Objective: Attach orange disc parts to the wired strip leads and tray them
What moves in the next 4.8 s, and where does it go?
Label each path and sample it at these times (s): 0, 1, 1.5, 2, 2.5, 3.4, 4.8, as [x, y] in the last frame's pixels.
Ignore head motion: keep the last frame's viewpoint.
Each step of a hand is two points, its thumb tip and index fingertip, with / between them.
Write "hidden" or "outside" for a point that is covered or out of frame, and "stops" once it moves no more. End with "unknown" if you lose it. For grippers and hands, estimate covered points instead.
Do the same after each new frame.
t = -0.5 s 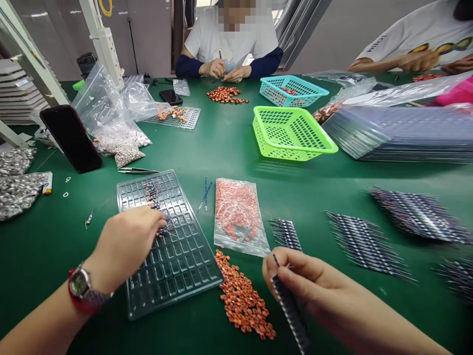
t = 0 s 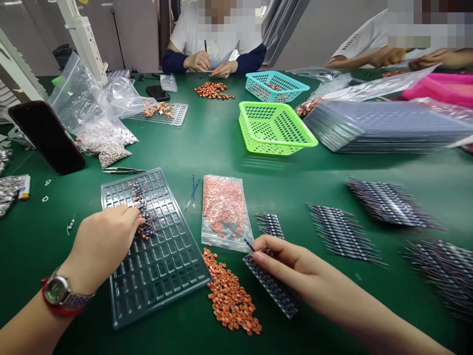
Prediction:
dark strip of wired boards: [272, 287] [268, 275] [269, 276] [268, 278] [267, 282] [267, 293] [277, 308]
thin dark pick tool: [251, 247] [240, 262] [241, 264] [240, 265] [240, 267] hidden [255, 252]
left hand: [138, 218]/[134, 221] [143, 219]/[137, 215] [144, 219]/[138, 217] [145, 219]/[138, 217] [145, 218]/[139, 218] [154, 224]/[150, 221] [154, 233]/[153, 233]
right hand: [249, 256]/[253, 265] [247, 268]/[261, 285] [246, 269]/[260, 286] [245, 269]/[260, 287] [248, 273]/[261, 290] [246, 276]/[264, 299] [261, 263]/[259, 275]

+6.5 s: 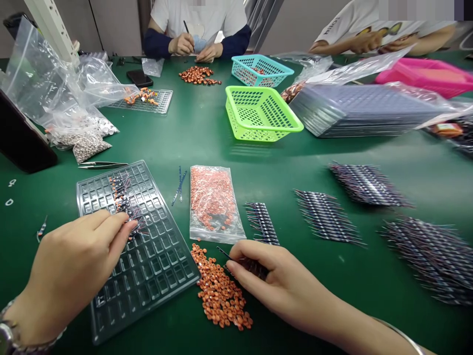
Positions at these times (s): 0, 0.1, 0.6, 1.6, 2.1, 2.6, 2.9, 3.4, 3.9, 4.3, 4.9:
dark strip of wired boards: [253, 268] [253, 269] [251, 271] [249, 285] [250, 289] [264, 322] [245, 348] outside [255, 282] [248, 282] [246, 277]
thin dark pick tool: [225, 253] [223, 254] [222, 256] [219, 266] hidden hidden hidden hidden [233, 245] [223, 252] [219, 250]
small wired board with orange disc: hidden hidden hidden hidden hidden [227, 313] [224, 340] outside [126, 236] [127, 233] hidden
left hand: [128, 228]/[123, 230] [129, 228]/[123, 230] [129, 228]/[124, 231] [130, 228]/[124, 234] [134, 230]/[127, 234] [200, 311]/[205, 299] [216, 348]/[218, 339] [214, 352]/[207, 345] [115, 235]/[112, 245] [121, 235]/[115, 240] [129, 242]/[120, 242]
right hand: [231, 260]/[244, 280] [231, 261]/[244, 282] [229, 262]/[240, 282] [232, 268]/[236, 292] [230, 272]/[233, 295] [237, 304]/[230, 320] unknown

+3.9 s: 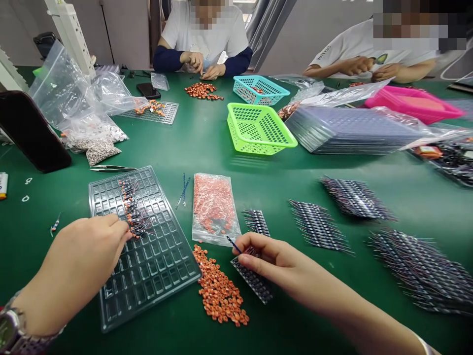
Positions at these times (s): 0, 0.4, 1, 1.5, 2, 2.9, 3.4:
dark strip of wired boards: [253, 279] [247, 280] [246, 275] [246, 276] [244, 274] [245, 269] [243, 331]
thin dark pick tool: [234, 246] [225, 253] [221, 250] [221, 252] [219, 254] [219, 257] [223, 305]
left hand: [127, 230]/[123, 240] [133, 230]/[126, 236] [142, 236]/[130, 238] [144, 237]/[133, 237] [144, 237]/[134, 237] [171, 256]/[165, 259] [213, 311]/[220, 324]
right hand: [234, 252]/[238, 260] [232, 259]/[238, 273] [226, 255]/[238, 271] [226, 257]/[240, 273] [226, 261]/[237, 278] [228, 264]/[240, 282] [226, 319]/[238, 332]

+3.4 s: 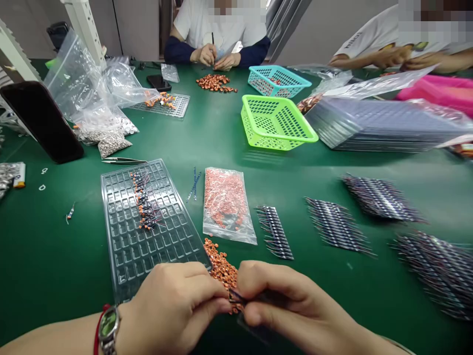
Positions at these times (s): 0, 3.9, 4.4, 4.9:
dark strip of wired boards: [257, 320] [282, 282] [276, 293] [272, 293]
thin dark pick tool: [237, 295] [249, 261] [245, 266] [244, 267]
right hand: [242, 307]/[252, 322] [262, 270]/[275, 291] [259, 275]/[273, 298] [255, 277]/[274, 301]

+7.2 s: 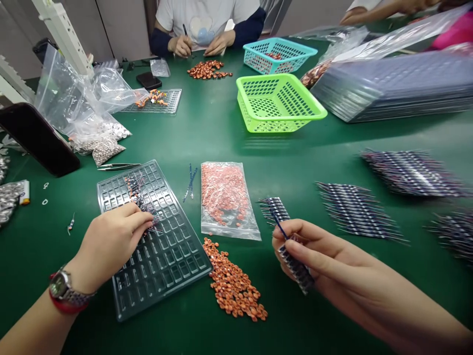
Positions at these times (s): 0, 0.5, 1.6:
dark strip of wired boards: [296, 267] [294, 281] [311, 282]
thin dark pick tool: [280, 227] [257, 254] [281, 249]
pile of loose orange discs: [234, 284] [231, 278] [223, 265]
left hand: [149, 221]/[150, 221] [241, 348]/[251, 328] outside/[265, 309]
right hand: [286, 240]/[277, 235] [259, 264]/[278, 281] [289, 263]/[286, 267]

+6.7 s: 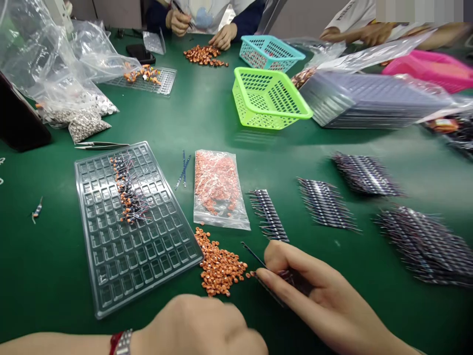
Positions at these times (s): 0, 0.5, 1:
dark strip of wired boards: [285, 285] [274, 333] [293, 290]
thin dark pick tool: [254, 255] [263, 306] [279, 246]
small wired board with orange disc: hidden [261, 321] [128, 215]
right hand: [258, 263]/[283, 290] [269, 335]/[284, 331] [290, 259]/[277, 269]

